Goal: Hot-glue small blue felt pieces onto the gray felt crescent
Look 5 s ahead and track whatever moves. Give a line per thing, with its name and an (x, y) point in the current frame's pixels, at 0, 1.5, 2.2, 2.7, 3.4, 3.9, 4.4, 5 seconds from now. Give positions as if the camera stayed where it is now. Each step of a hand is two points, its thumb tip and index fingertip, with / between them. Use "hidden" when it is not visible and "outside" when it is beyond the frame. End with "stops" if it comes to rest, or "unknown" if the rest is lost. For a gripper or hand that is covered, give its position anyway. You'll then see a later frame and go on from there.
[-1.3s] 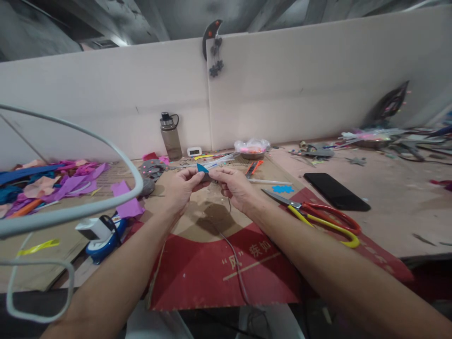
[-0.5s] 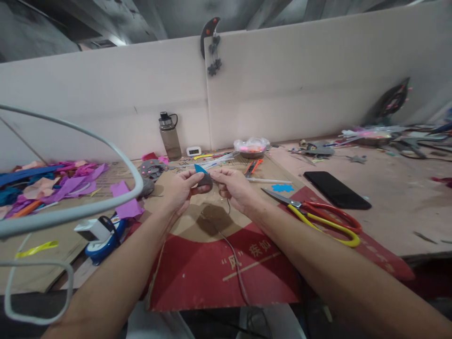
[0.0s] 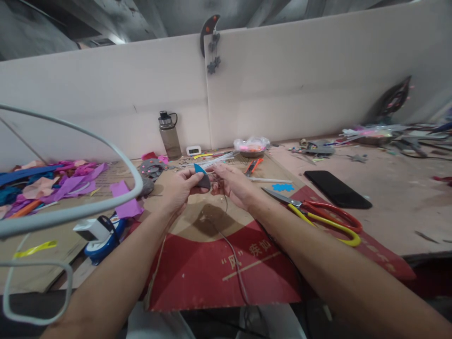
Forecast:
gray felt crescent with blue tip and cord: (204, 180) (206, 184) (210, 186) (209, 185) (192, 175) (172, 165) (187, 173) (188, 178)
blue hot glue gun: hidden hidden hidden hidden hidden (229, 183) (229, 179) (228, 157)
left hand: (206, 173)/(205, 176) (208, 175)/(204, 173) (210, 174)/(214, 171) (209, 173)/(209, 173) (188, 165)/(186, 165) (160, 156)/(158, 157) (173, 161)/(174, 161) (177, 165)/(178, 165)
right hand: (211, 166)/(209, 171) (209, 171)/(211, 178) (210, 171)/(213, 176) (210, 172)/(211, 177) (208, 180)/(212, 186) (226, 174)/(229, 180) (229, 184)/(234, 186) (224, 172)/(225, 164)

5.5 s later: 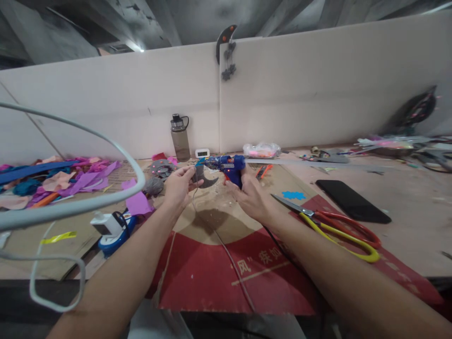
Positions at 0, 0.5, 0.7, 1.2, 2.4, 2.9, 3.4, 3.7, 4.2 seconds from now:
gray felt crescent with blue tip and cord: (202, 180) (202, 179) (202, 179) (201, 178) (201, 177) (201, 177) (199, 175) (198, 170) (208, 170)
blue hot glue gun: (232, 168) (228, 169) (228, 169) (230, 169) (228, 170) (232, 168) (240, 169) (237, 183) (249, 187)
left hand: (196, 167)/(196, 168) (199, 166)/(197, 169) (199, 166)/(197, 169) (197, 166)/(196, 167) (198, 166)/(197, 168) (195, 165)/(195, 167) (193, 164)/(192, 166) (196, 164)/(196, 163) (207, 171)/(208, 167)
right hand: (228, 178)/(223, 169) (225, 182)/(223, 169) (225, 183)/(223, 170) (227, 182)/(226, 170) (225, 183)/(223, 171) (229, 181)/(225, 169) (235, 179)/(235, 178) (238, 184)/(248, 186) (210, 176)/(213, 172)

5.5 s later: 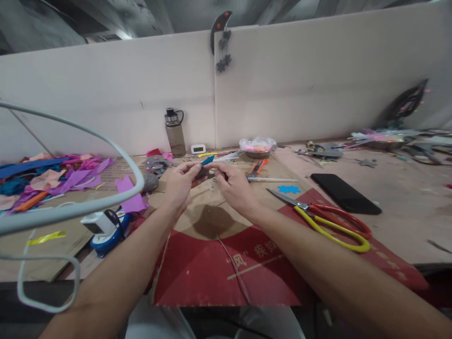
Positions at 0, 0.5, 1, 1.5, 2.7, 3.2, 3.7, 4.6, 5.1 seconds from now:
gray felt crescent with blue tip and cord: (203, 170) (206, 171) (210, 172) (213, 173) (216, 186) (220, 189) (206, 178) (168, 158) (179, 157)
blue hot glue gun: (244, 183) (244, 183) (244, 183) (244, 183) (244, 183) (244, 183) (244, 183) (244, 183) (234, 182)
left hand: (203, 164)/(201, 165) (204, 165)/(202, 166) (207, 167)/(205, 167) (210, 169)/(210, 167) (214, 171)/(214, 171) (218, 174)/(219, 172) (205, 166)/(204, 166) (158, 150)/(158, 151) (174, 152)/(173, 151)
right hand: (217, 172)/(204, 169) (218, 165)/(217, 167) (218, 165)/(216, 169) (219, 166)/(220, 170) (214, 173)/(216, 174) (215, 171)/(217, 173) (212, 178)/(210, 181) (257, 161)/(250, 172) (234, 189)/(239, 191)

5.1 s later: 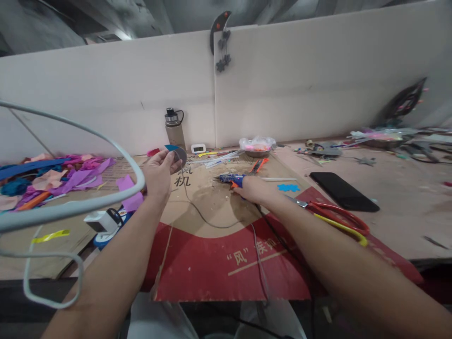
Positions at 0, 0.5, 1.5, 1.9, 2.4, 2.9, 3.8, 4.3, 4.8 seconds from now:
gray felt crescent with blue tip and cord: (180, 156) (189, 165) (195, 167) stops
blue hot glue gun: (234, 181) (239, 151) (221, 165) (219, 165) (220, 164) (220, 164) (223, 163) stops
left hand: (174, 151)/(174, 151) (184, 159)/(181, 159) (193, 162)/(189, 161) stops
right hand: (234, 188)/(239, 190) (234, 169)/(233, 159) (218, 178)/(214, 172) (216, 178)/(213, 170) (217, 178)/(214, 169) (217, 178)/(212, 167) (219, 176)/(214, 167) stops

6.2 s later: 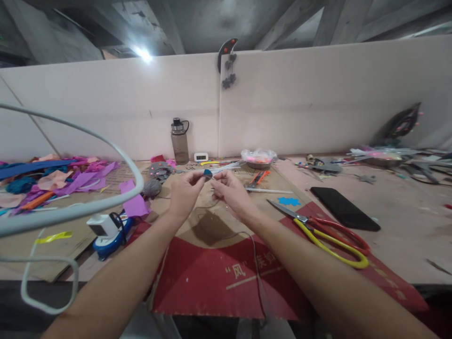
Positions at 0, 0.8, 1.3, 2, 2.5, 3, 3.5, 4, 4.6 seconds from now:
gray felt crescent with blue tip and cord: (208, 175) (211, 185) (211, 185) (216, 189) (213, 190) (214, 188) (215, 188) (216, 191) (212, 190)
left hand: (206, 177)/(207, 173) (212, 178)/(212, 177) (212, 179)/(212, 178) (218, 182)/(218, 177) (215, 180)/(215, 179) (216, 180)/(215, 183) (217, 181)/(216, 185) (220, 182)/(219, 185) (217, 184)/(215, 187)
right hand: (211, 182)/(216, 178) (218, 176)/(219, 179) (219, 176)/(220, 178) (222, 178)/(221, 180) (218, 179)/(218, 183) (219, 179)/(221, 184) (221, 180)/(222, 185) (220, 182)/(222, 186) (221, 178)/(222, 182)

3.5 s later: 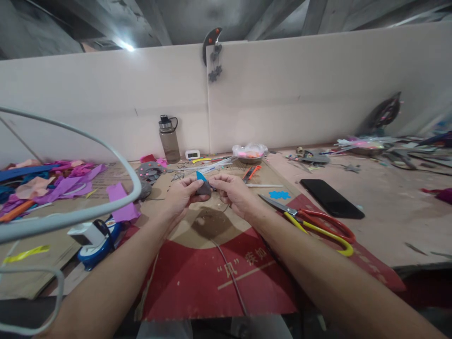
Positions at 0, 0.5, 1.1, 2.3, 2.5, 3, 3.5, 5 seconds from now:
left hand: (206, 181)/(205, 185) (208, 182)/(208, 184) (206, 184)/(204, 187) (206, 182)/(205, 184) (207, 182)/(205, 184) (206, 181)/(204, 182) (205, 180)/(200, 178) (212, 191)/(204, 184)

